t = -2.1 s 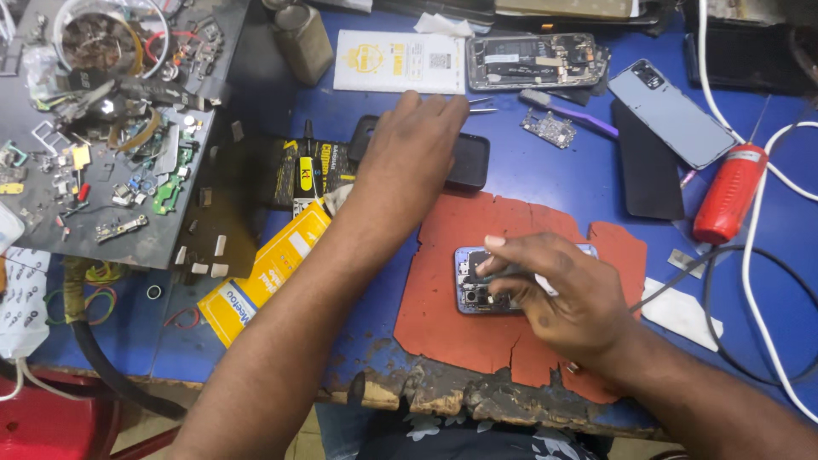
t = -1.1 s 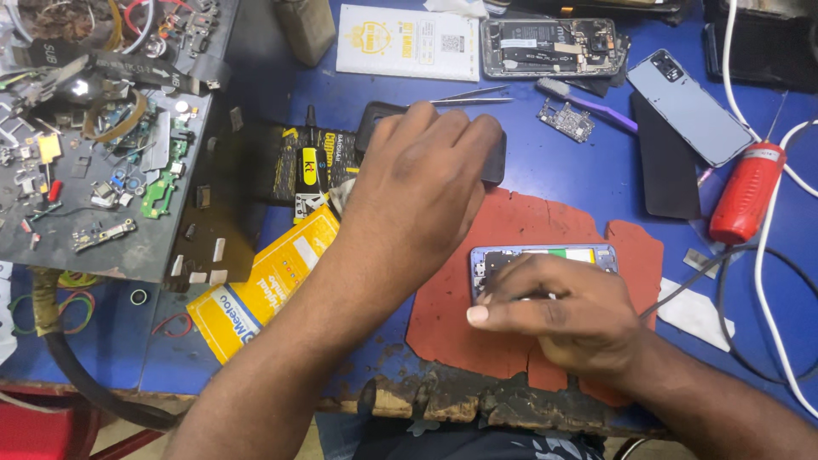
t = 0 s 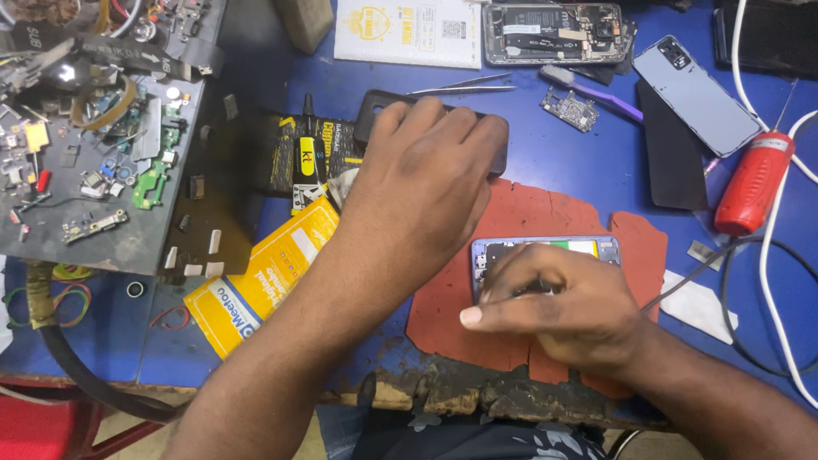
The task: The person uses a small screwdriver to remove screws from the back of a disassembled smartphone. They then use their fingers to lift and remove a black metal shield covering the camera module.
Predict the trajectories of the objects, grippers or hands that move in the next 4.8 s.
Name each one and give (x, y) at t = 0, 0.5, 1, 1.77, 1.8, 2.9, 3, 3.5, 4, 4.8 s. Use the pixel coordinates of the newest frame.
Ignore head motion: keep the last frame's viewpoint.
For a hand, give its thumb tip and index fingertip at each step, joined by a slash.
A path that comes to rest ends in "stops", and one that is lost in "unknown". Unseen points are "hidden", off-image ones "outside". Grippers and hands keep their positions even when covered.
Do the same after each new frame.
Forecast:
small teal screwdriver: hidden hidden hidden hidden hidden (589, 235) (568, 245) (575, 235) (541, 236) (531, 236)
left hand: (482, 174)/(490, 153) (485, 177)/(484, 163) (475, 187)/(479, 176) (474, 192)/(475, 178) (474, 191)/(475, 178) (496, 229)/(494, 225) (482, 212)/(487, 207) (499, 234)/(502, 233) (455, 146)/(463, 131) (456, 140)/(453, 123)
right hand: (519, 309)/(472, 311) (538, 293)/(480, 287) (531, 288)/(481, 275) (529, 295)/(476, 275) (530, 294)/(478, 275) (585, 233)/(608, 192) (572, 241)/(588, 198) (568, 231)/(591, 198) (543, 231)/(547, 198) (549, 246)/(515, 222)

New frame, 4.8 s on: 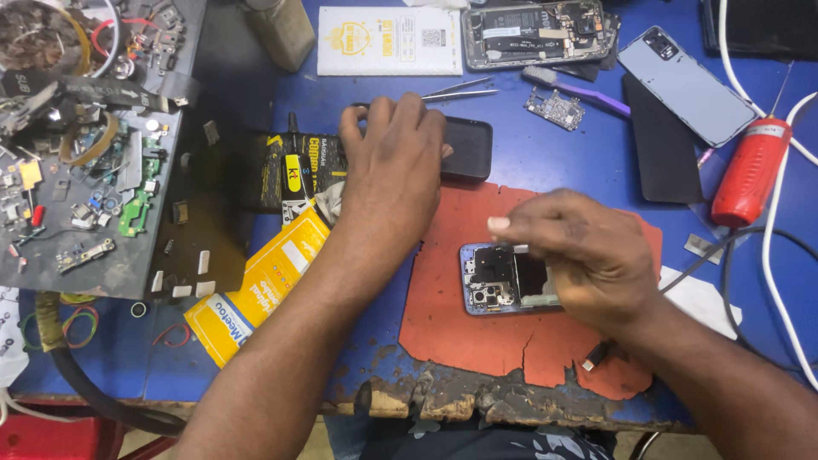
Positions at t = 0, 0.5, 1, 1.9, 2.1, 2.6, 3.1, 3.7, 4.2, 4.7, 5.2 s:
small teal screwdriver: (519, 239) (514, 240) (528, 235) (557, 224) (539, 229) (583, 207) (569, 212) (496, 242) hidden hidden hidden
left hand: (441, 146)/(437, 130) (483, 230)/(485, 211) (475, 235)/(481, 228) (476, 219)/(486, 213) (465, 200)/(473, 189) (482, 238)/(483, 236) (462, 246)/(460, 244) (424, 134)/(420, 122) (427, 125)/(419, 119) (450, 162)/(451, 146) (447, 246)/(452, 236)
right hand: (540, 247)/(500, 226) (539, 241)/(502, 217) (540, 235)/(501, 213) (551, 222)/(557, 179) (537, 229)/(545, 182) (569, 208)/(589, 164) (557, 213)/(573, 172) (505, 241)/(493, 205) (500, 248)/(460, 239) (494, 245)/(446, 236) (509, 249)/(456, 228)

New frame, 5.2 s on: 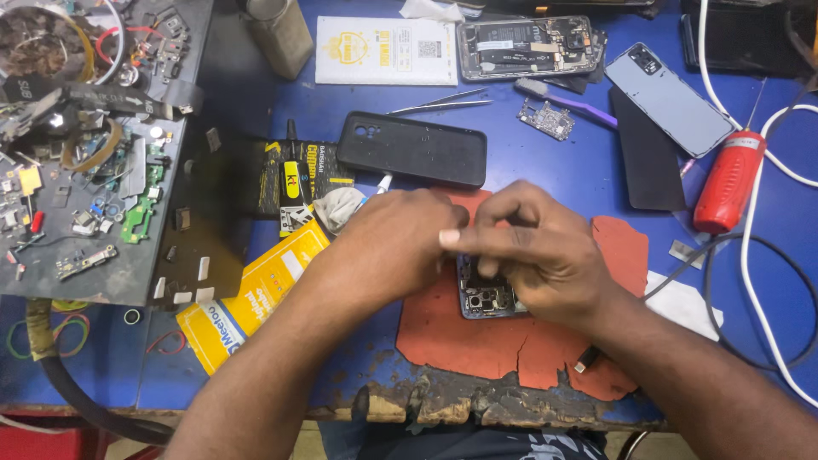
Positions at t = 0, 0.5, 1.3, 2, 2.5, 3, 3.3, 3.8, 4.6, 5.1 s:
small teal screwdriver: hidden hidden hidden (513, 235) (490, 248) hidden hidden hidden (473, 249) (528, 229)
left hand: (442, 252)/(447, 242) (441, 251)/(448, 242) (445, 250)/(447, 244) (451, 237)/(453, 232) (431, 170)/(431, 153) (423, 157)/(424, 146) (442, 214)/(455, 201) (438, 248)/(446, 244) (441, 246)/(446, 241) (462, 240)/(464, 234)
right hand: (503, 255)/(453, 234) (501, 254)/(450, 241) (504, 250)/(454, 230) (516, 236)/(501, 190) (511, 251)/(472, 215) (494, 272)/(451, 262) (501, 271)/(449, 258) (508, 274)/(448, 255) (515, 257)/(464, 226) (529, 227)/(521, 188)

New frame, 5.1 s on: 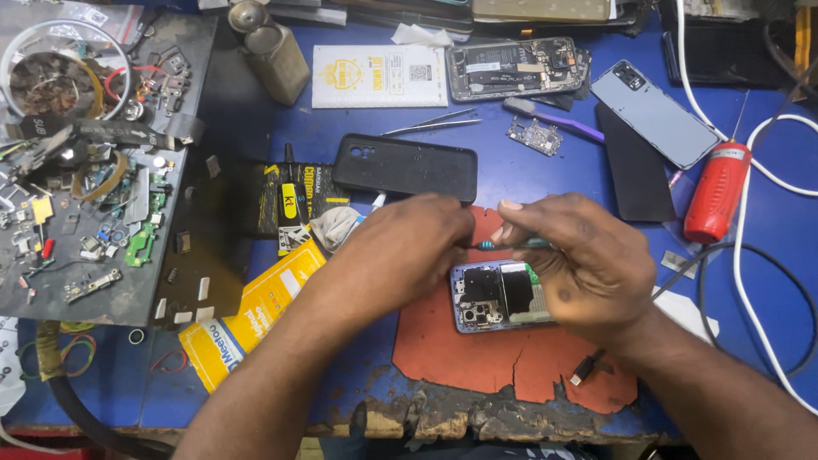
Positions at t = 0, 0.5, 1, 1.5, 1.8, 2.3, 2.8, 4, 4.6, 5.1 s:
small teal screwdriver: (518, 244) (525, 230) (532, 226) (577, 201) (576, 202) (488, 276) (480, 293) hidden hidden hidden
left hand: (456, 255)/(458, 250) (453, 278)/(461, 270) (446, 281)/(451, 267) (418, 183)/(423, 174) (418, 166)/(432, 142) (431, 190)/(445, 178) (438, 198)/(447, 184) (455, 276)/(449, 263) (455, 278)/(447, 265) (448, 271)/(448, 263)
right hand: (519, 241)/(508, 205) (524, 230)/(522, 186) (525, 229)/(526, 186) (562, 203)/(586, 150) (562, 201)/(590, 150) (523, 272)/(472, 245) (514, 288)/(460, 268) (512, 292)/(459, 294) (500, 290)/(453, 287) (502, 288)/(452, 282)

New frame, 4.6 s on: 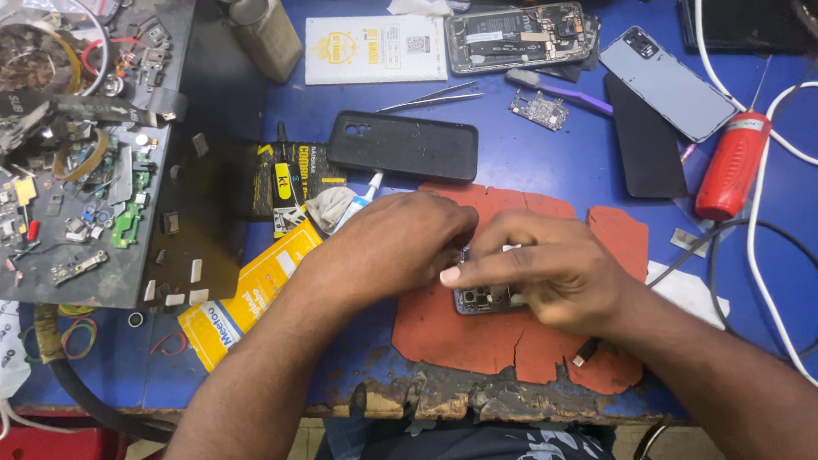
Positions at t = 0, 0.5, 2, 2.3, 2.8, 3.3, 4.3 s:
small teal screwdriver: hidden hidden (659, 136) (561, 216) (553, 226) hidden hidden
opened blue smartphone with white battery: (519, 277) (518, 276) (512, 273) (485, 274) stops
left hand: (456, 259)/(447, 246) (449, 252)/(448, 244) (516, 317)/(504, 253) (487, 324)/(487, 243) (489, 327)/(485, 248) (486, 323)/(486, 246) (498, 269)/(495, 245)
right hand: (502, 270)/(452, 268) (504, 268)/(451, 262) (646, 136)/(698, 76) (562, 218)/(557, 174) (556, 227)/(550, 192) (556, 256)/(514, 238) (560, 241)/(526, 219)

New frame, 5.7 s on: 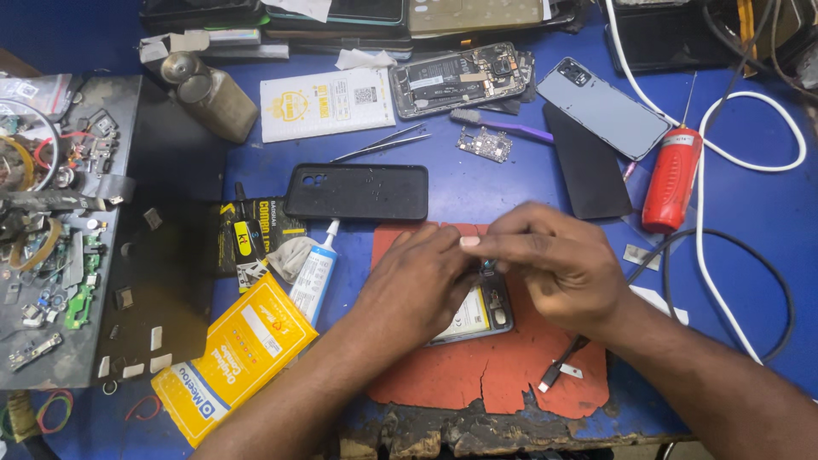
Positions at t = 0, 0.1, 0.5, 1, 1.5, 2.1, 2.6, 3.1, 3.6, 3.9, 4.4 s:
small teal screwdriver: (488, 263) (486, 263) (492, 258) (505, 253) (511, 253) hidden hidden hidden (495, 269) (501, 266) hidden
left hand: (475, 284)/(471, 266) (473, 283)/(468, 269) (477, 283)/(476, 262) (477, 271)/(480, 254) (413, 213)/(408, 207) (358, 178)/(354, 151) (473, 292)/(475, 270) (478, 294)/(476, 269) (480, 294)/(478, 267) (480, 291)/(487, 259) (399, 196)/(397, 190)
right hand: (521, 264)/(468, 241) (518, 266)/(467, 243) (515, 255)/(486, 230) (517, 247)/(489, 214) (534, 246)/(492, 218) (526, 277)/(477, 269) (530, 274)/(479, 260) (529, 264)/(485, 251) (526, 265)/(478, 250) (537, 260)/(492, 234) (519, 280)/(464, 251)

